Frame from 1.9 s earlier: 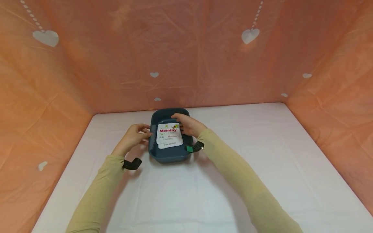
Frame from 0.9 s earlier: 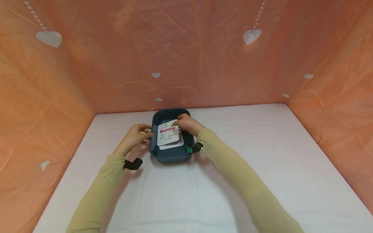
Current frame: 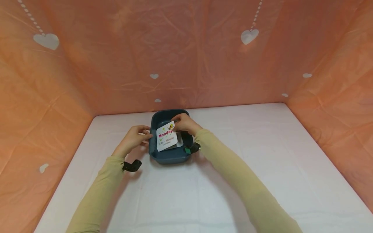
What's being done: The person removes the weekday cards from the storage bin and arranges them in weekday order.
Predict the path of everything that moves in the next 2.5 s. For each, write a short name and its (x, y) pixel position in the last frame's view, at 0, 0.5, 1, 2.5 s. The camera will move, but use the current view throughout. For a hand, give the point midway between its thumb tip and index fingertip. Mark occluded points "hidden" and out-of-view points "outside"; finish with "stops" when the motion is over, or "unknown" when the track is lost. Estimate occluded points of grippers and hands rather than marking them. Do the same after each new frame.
white Monday card: (167, 136) (167, 134) (169, 128) hidden

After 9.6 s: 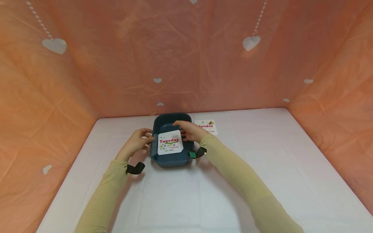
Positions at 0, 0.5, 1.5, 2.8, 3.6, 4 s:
white Tuesday card: (170, 142) (169, 142) (168, 142) (169, 138) (171, 133) (182, 121)
right hand: (173, 126) (173, 128) (173, 131) (177, 129) (178, 123) (190, 112)

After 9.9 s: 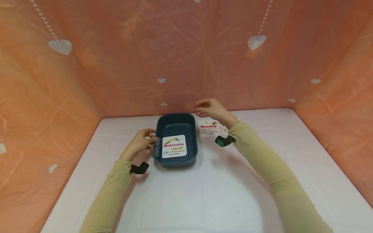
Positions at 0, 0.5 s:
right hand: (192, 108) (176, 121)

